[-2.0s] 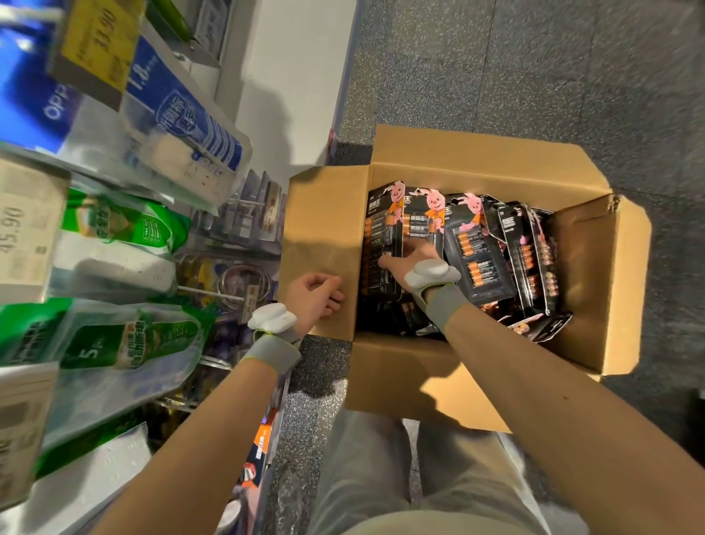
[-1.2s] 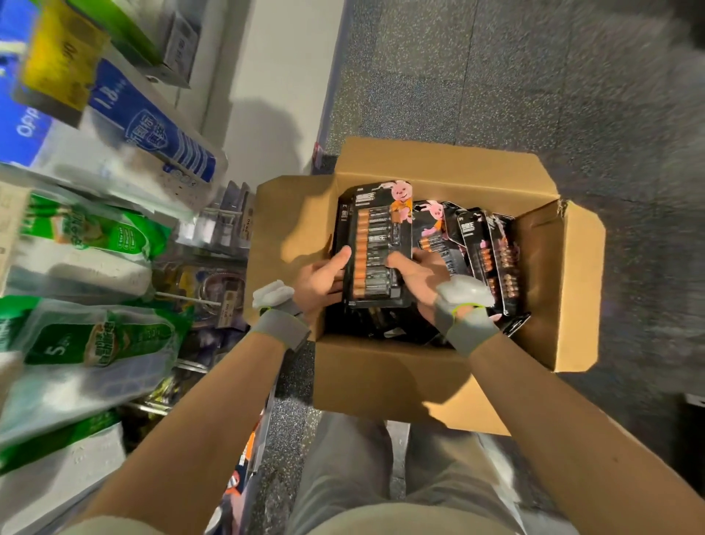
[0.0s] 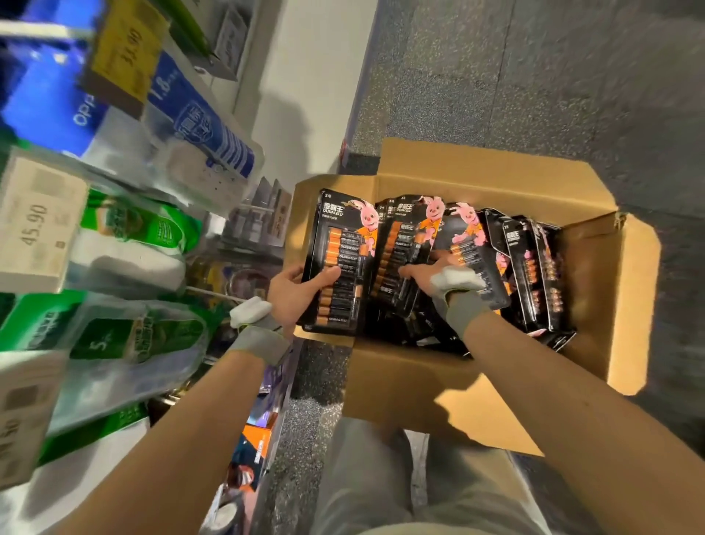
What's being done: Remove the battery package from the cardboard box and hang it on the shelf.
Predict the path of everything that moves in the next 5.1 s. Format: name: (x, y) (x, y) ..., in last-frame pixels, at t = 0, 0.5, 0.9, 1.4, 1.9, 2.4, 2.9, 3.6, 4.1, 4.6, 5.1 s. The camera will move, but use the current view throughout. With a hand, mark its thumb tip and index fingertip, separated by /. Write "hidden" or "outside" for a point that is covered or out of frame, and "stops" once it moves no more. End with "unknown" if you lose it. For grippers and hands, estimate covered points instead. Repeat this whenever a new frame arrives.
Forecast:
black Duracell AA battery pack: (342, 263) (356, 280) (347, 361) hidden hidden hidden hidden hidden hidden hidden hidden
black Duracell AA battery pack: (405, 254) (429, 262) (470, 317) hidden hidden hidden hidden hidden hidden hidden hidden
left hand: (339, 273)/(326, 272) (356, 281)/(347, 282) (367, 368)/(325, 344) unknown
right hand: (405, 265)/(436, 252) (431, 271)/(449, 258) (471, 321)/(459, 296) unknown

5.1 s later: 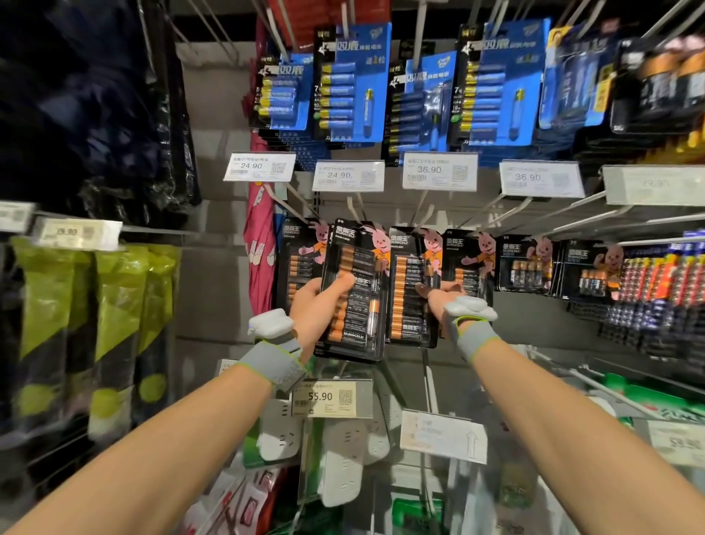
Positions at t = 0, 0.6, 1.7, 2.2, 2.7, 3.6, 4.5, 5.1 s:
black Duracell AA battery pack: (356, 290) (374, 300) (436, 305) (430, 301) (427, 292) (417, 284) (413, 287) (415, 276)
black Duracell AA battery pack: (413, 287) (423, 273) hidden hidden hidden hidden hidden hidden
black Duracell AAA battery pack: hidden (338, 255) (356, 300) (349, 295) (345, 298) (364, 296) (361, 292) (410, 305)
left hand: (351, 274)/(348, 288) (370, 289)/(359, 301) (362, 292)/(357, 292) (357, 283)/(352, 283) (354, 286)/(348, 287) (370, 284)/(365, 290) (368, 282)/(364, 289) (408, 291)/(408, 296)
right hand: (413, 281)/(429, 291) (410, 283)/(416, 302) (436, 307)/(455, 299) (432, 308)/(450, 295) (432, 298)/(450, 289) (421, 286)/(436, 284) (412, 290)/(433, 292) (435, 296)/(440, 315)

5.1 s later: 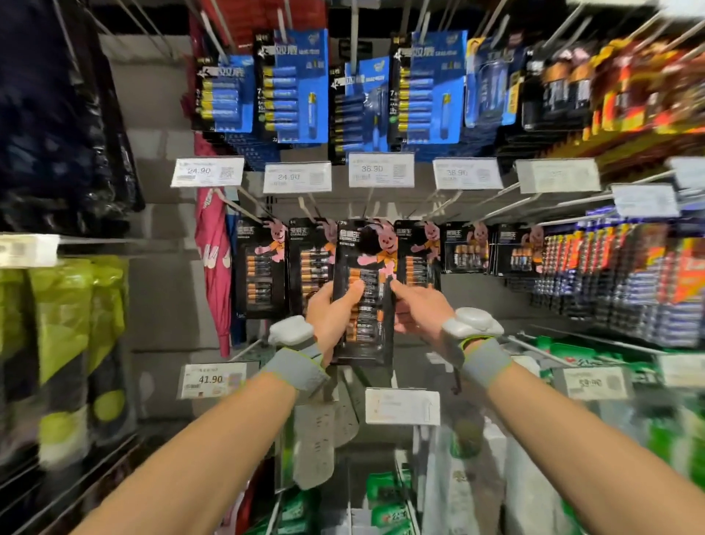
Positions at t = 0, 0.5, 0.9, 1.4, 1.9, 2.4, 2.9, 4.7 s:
black Duracell AAA battery pack: (365, 292) (436, 294) (458, 281) (466, 269) (446, 267) (421, 269) (416, 269) hidden
left hand: (362, 280)/(362, 284) (424, 284)/(416, 304) (437, 281)/(426, 294) (445, 269)/(435, 280) (430, 267)/(419, 276) (400, 272)/(401, 278) (393, 276)/(396, 282) outside
right hand: (387, 283)/(392, 300) (446, 293)/(448, 296) (472, 277)/(474, 278) (479, 263)/(481, 265) (453, 260)/(459, 263) (429, 270)/(436, 274) (434, 267)/(442, 271) unknown

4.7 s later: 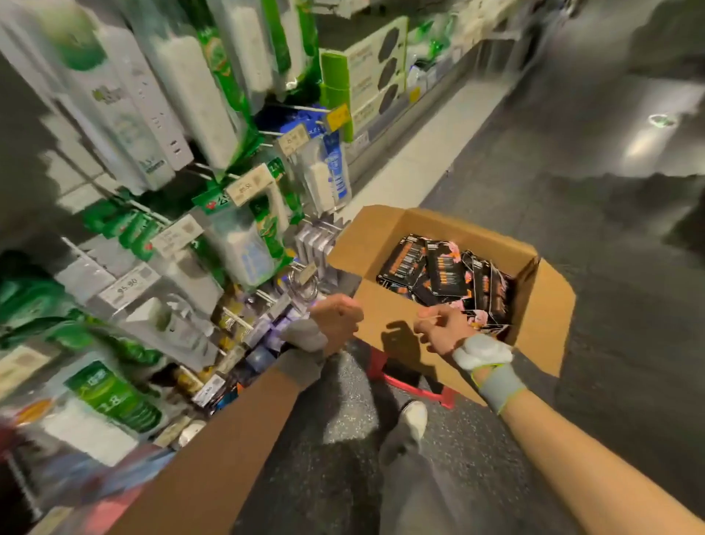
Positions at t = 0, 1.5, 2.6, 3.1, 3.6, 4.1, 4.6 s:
black Duracell AAA battery pack: (446, 269) (442, 252) (439, 264) (434, 258) (414, 209) (350, 206) (148, 255)
black Duracell AAA battery pack: hidden hidden hidden hidden hidden (316, 219) (82, 310)
black Duracell AA battery pack: (404, 263) (411, 242) (413, 247) (405, 243) (374, 211) (297, 219) hidden
left hand: (354, 311)/(359, 312) (414, 269)/(391, 255) (413, 272)/(395, 263) (397, 268)/(388, 262) (374, 230)/(365, 228) (302, 205)/(305, 227) (47, 300)/(45, 324)
right hand: (411, 324)/(417, 320) (440, 274)/(453, 288) (440, 275)/(462, 294) (431, 262)/(441, 276) (413, 226)/(412, 217) (348, 219)/(345, 212) (165, 264)/(161, 260)

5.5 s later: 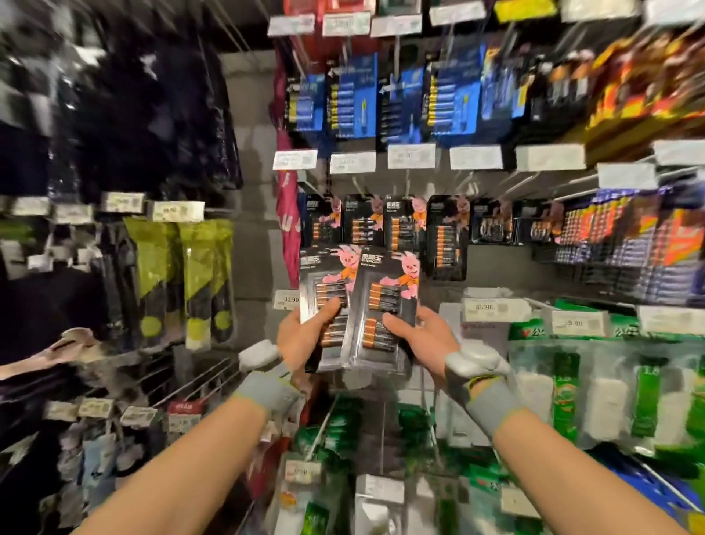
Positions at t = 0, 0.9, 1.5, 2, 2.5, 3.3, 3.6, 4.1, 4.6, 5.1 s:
black Duracell AAA battery pack: (381, 311) (303, 231) (306, 226) (312, 231) (320, 232) (318, 215) (318, 215) hidden hidden hidden
black Duracell AAA battery pack: (326, 303) (255, 235) (256, 230) (264, 234) (270, 236) (282, 241) (290, 245) (300, 242) (304, 226) (311, 227)
left hand: (339, 309)/(331, 315) (262, 231)/(249, 235) (263, 224)/(248, 229) (266, 232)/(257, 233) (274, 234)/(265, 234) (285, 232)/(274, 244) (287, 230)/(279, 246) (272, 239)/(265, 243) (263, 230)/(252, 230) (264, 237)/(254, 236)
right hand: (379, 317)/(388, 314) (302, 236)/(316, 226) (299, 226)/(327, 221) (305, 233)/(319, 240) (319, 238)/(339, 253) (291, 239)/(296, 249) (296, 241)/(302, 249) (311, 236)/(318, 240) (313, 218)/(317, 222) (320, 229)/(330, 229)

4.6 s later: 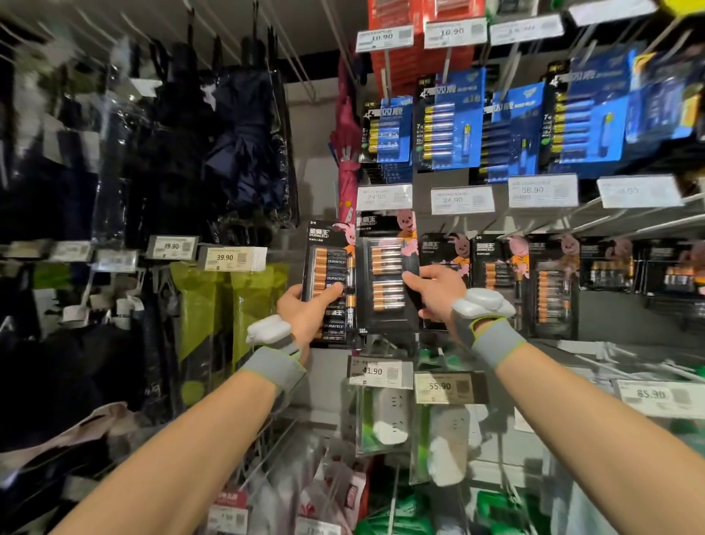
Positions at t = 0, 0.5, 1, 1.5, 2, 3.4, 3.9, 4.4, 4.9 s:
black Duracell AA battery pack: (329, 283) (329, 289) (341, 281) (346, 283) (360, 292) (602, 328) (560, 305) (540, 288) (526, 293)
left hand: (342, 286)/(326, 285) (337, 292)/(324, 290) (346, 285)/(335, 283) (352, 285)/(341, 283) (354, 285)/(348, 294) (597, 328)/(563, 360) (552, 315)/(521, 331) (529, 291)/(513, 304) (511, 301)/(497, 310)
right hand: (402, 270)/(404, 273) (401, 279)/(409, 278) (404, 282)/(411, 283) (400, 287)/(407, 290) (397, 292)/(395, 297) (619, 334)/(615, 344) (583, 317)/(579, 319) (557, 299)/(556, 300) (539, 306)/(544, 306)

